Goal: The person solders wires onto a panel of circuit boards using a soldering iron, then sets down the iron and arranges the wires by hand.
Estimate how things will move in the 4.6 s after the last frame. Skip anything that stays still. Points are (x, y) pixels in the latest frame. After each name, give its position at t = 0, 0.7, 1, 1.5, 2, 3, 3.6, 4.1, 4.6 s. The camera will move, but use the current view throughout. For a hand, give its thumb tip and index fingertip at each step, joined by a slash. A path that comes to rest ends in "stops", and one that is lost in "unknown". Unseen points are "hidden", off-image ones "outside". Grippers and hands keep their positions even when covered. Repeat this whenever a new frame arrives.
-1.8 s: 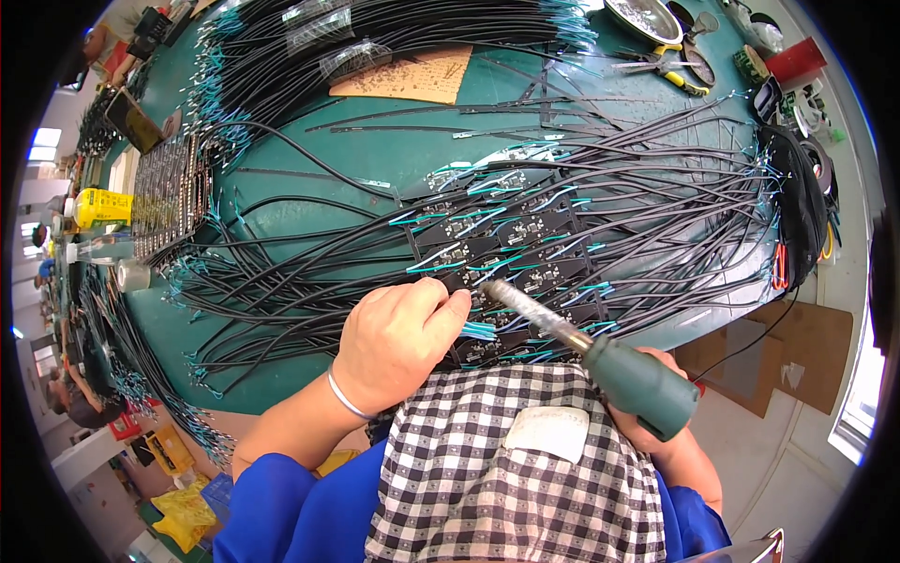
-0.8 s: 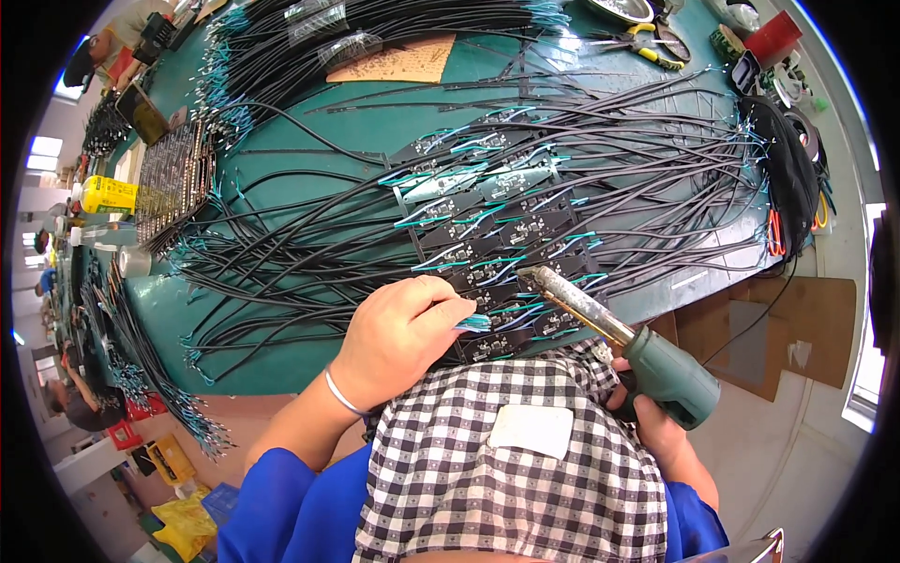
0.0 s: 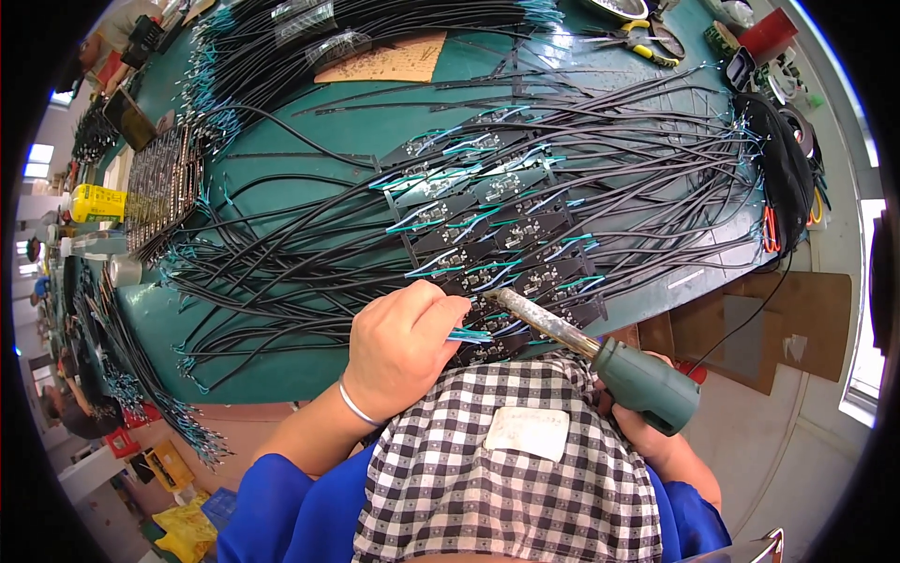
green soldering gun: (622, 369) (617, 380) (604, 385) (654, 379) (614, 379) (647, 358) (615, 362) (610, 366) (647, 370)
bunch of short blue and teal wires: (467, 335) (469, 354) (467, 353) (469, 352) (473, 350) (469, 351) (471, 326) (478, 321) (474, 330)
left hand: (446, 328)/(462, 306) (451, 348)/(465, 323) (448, 349)/(463, 322) (452, 347)/(464, 322) (452, 343)/(468, 321) (457, 343)/(474, 315) (447, 326)/(468, 298) (451, 327)/(471, 296) (452, 339)/(470, 309)
right hand: (600, 405)/(603, 375) (599, 413)/(596, 391) (595, 420)/(596, 391) (613, 420)/(616, 389) (607, 412)/(603, 384) (624, 395)/(625, 362) (600, 392)/(596, 364) (599, 399)/(600, 368) (622, 408)/(621, 369)

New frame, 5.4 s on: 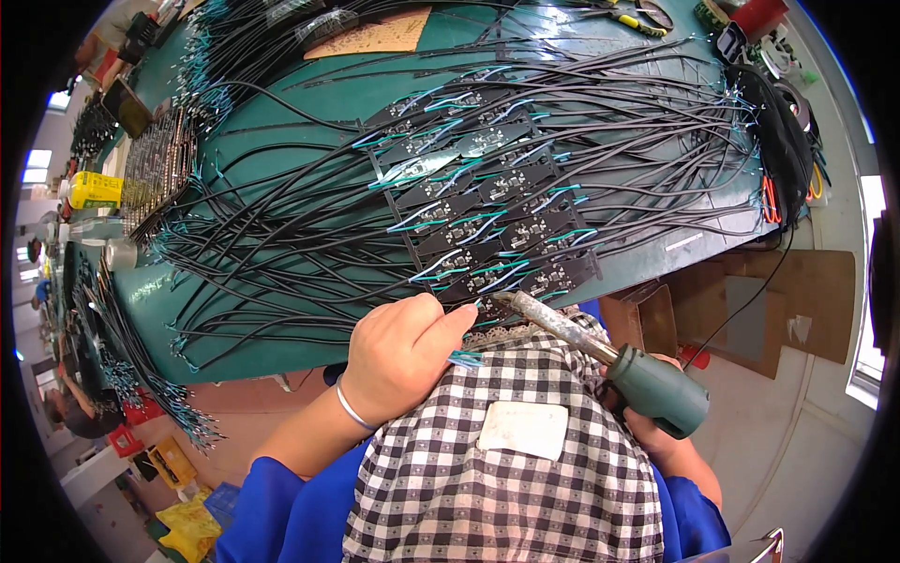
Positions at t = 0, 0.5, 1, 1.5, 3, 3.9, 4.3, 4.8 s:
green soldering gun: (636, 374) (618, 371) (637, 375) (634, 379) (654, 367) (709, 350) stops
bunch of short blue and teal wires: (463, 358) (457, 356) (461, 356) (474, 370) (471, 363) (558, 310) (552, 317) (569, 295)
left hand: (453, 336)/(467, 310) (452, 337)/(465, 312) (456, 343)/(469, 317) (464, 349)/(481, 331) (455, 349)/(476, 328) (530, 306)/(549, 291) (533, 312)/(537, 303) (543, 300)/(563, 280)
right hand: (613, 403)/(616, 370) (596, 400)/(599, 373) (611, 407)/(607, 384) (613, 409)/(616, 377) (629, 402)/(637, 352) (700, 389)/(671, 347) (690, 385)/(671, 354) (685, 387)/(671, 366)

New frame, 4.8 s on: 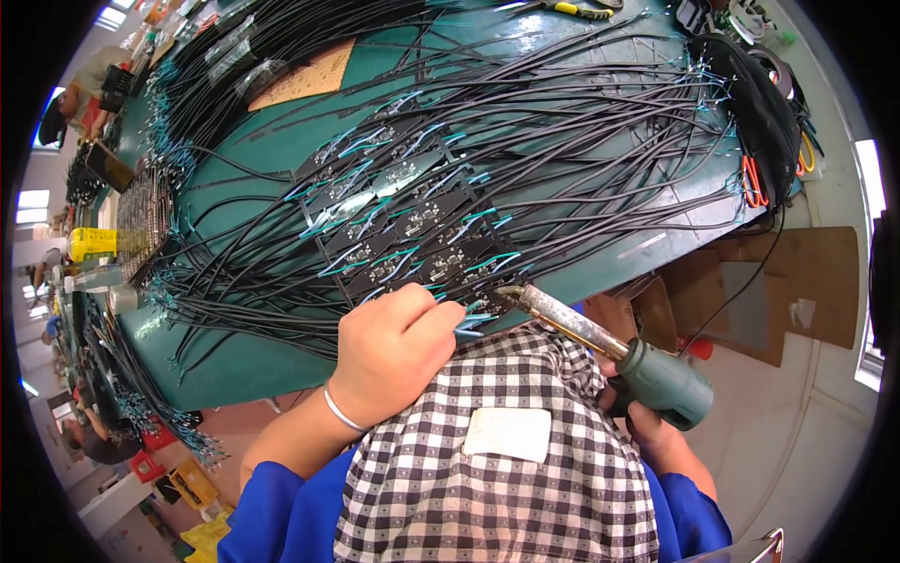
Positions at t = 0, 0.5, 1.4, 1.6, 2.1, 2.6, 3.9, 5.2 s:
green soldering gun: (645, 366) (618, 376) (628, 378) (629, 374) (614, 368) (631, 374) (641, 377) (636, 304)
bunch of short blue and teal wires: (468, 324) (467, 331) (466, 327) (466, 325) (467, 321) (472, 324) (480, 341) (462, 282)
left hand: (446, 329)/(456, 312) (446, 330)/(465, 309) (444, 332)/(464, 307) (446, 333)/(463, 303) (444, 321)/(464, 299) (449, 323)/(469, 304) (459, 337)/(479, 317) (445, 271)/(455, 247)
right hand: (623, 404)/(613, 380) (598, 402)/(600, 372) (599, 409)/(601, 376) (604, 404)/(604, 377) (591, 405)/(605, 364) (613, 407)/(617, 367) (618, 402)/(612, 378) (625, 351)/(617, 320)

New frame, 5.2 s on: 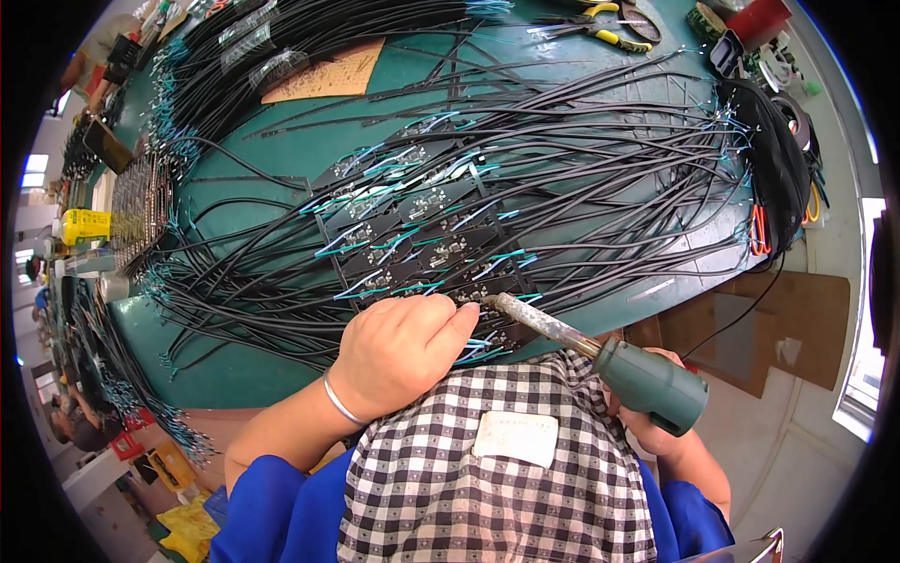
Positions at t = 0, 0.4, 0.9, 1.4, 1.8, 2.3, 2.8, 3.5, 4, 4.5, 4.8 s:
green soldering gun: (626, 367) (615, 374) (664, 359) (638, 351) (622, 349) (654, 343) (657, 294) (618, 289) (605, 293) (647, 270) (633, 260)
bunch of short blue and teal wires: (471, 345) (464, 347) (471, 340) (470, 305) (469, 306) (467, 301) (451, 279) hidden hidden hidden hidden
left hand: (455, 331)/(468, 311) (450, 329)/(458, 314) (454, 323)/(462, 308) (450, 307)/(464, 281) (442, 310)/(463, 283) (443, 304)/(460, 276) (433, 285)/(439, 262) (417, 232)/(426, 209) stops
right hand: (609, 407)/(606, 381) (610, 408)/(609, 380) (637, 405)/(641, 349) (621, 391)/(615, 361) (608, 378)/(617, 338) (628, 379)/(630, 349) (632, 336)/(625, 295) (604, 318)/(603, 293) (596, 319)/(591, 288) (636, 330)/(627, 284) (644, 323)/(624, 275)

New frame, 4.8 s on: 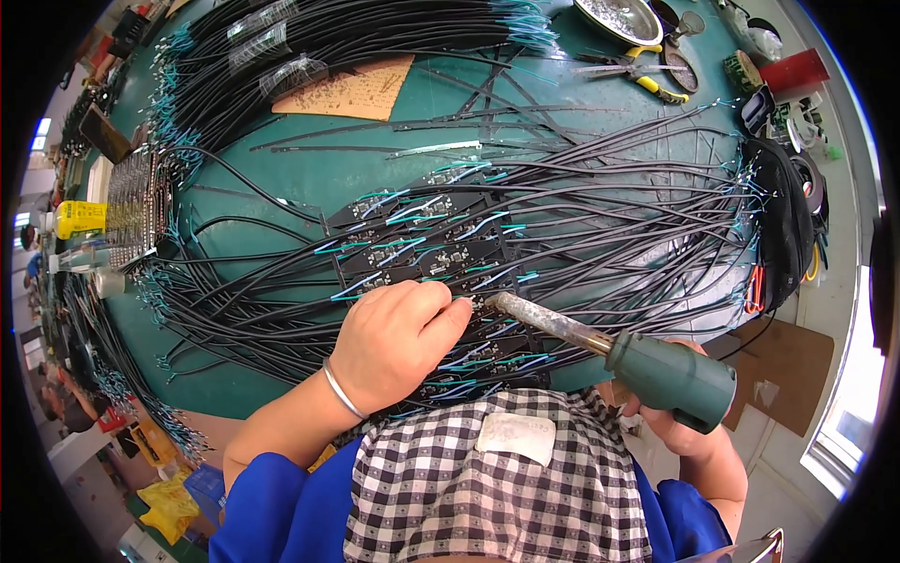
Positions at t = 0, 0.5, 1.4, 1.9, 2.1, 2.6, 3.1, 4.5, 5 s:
green soldering gun: (640, 363) (625, 360) (665, 344) (633, 350) (625, 349) (679, 326) (682, 312) (630, 301) (624, 296)
left hand: (449, 327)/(459, 305) (454, 332)/(462, 318) (458, 327)/(463, 313) (460, 327)/(465, 314) (459, 326)/(464, 313) (457, 328)/(461, 314) (454, 326)/(464, 307) (428, 294)/(441, 272) (428, 291)/(440, 270)
right hand: (637, 417)/(630, 376) (629, 410)/(619, 373) (658, 393)/(651, 356) (633, 398)/(627, 362) (628, 395)/(617, 363) (674, 384)/(661, 311) (681, 366)/(657, 319) (637, 362)/(627, 318) (639, 358)/(628, 318)

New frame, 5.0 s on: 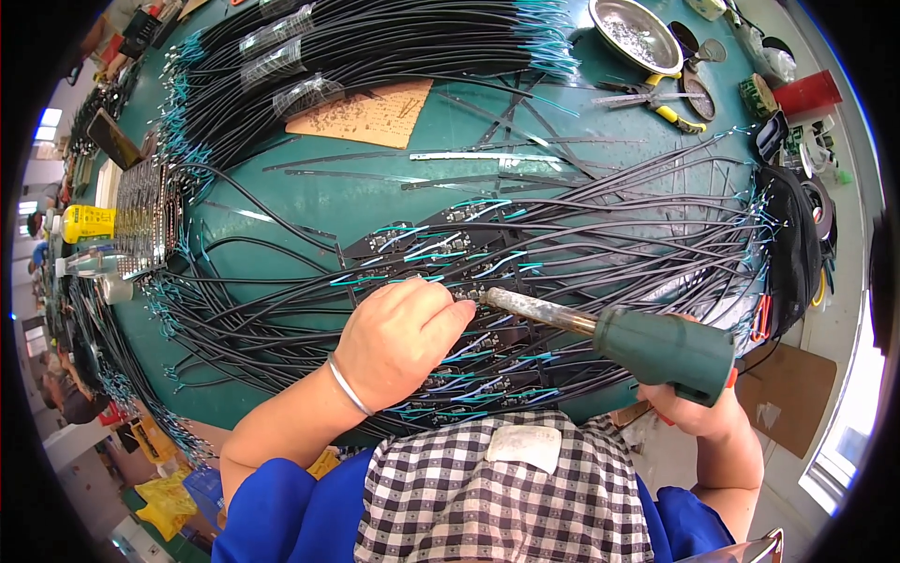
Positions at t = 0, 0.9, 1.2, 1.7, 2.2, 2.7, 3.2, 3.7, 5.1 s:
green soldering gun: (630, 338) (650, 337) (637, 338) (634, 339) (787, 337) (811, 214) (808, 140) (757, 105) (848, 410)
black circuit board panel with cables: (464, 296) (464, 296) (464, 296) (464, 296) (464, 296) (464, 296) (518, 354) (545, 356) (433, 429)
left hand: (453, 328)/(466, 309) (459, 300)/(472, 291) (459, 305)/(470, 287) (457, 308)/(470, 288) (485, 312)/(488, 307) (630, 369)/(644, 326) (723, 252)/(705, 188) (717, 324)/(743, 275) (438, 425)/(404, 375)
right hand: (639, 393)/(632, 358) (641, 391)/(638, 356) (631, 386)/(628, 351) (630, 388)/(626, 350) (779, 396)/(784, 326) unknown

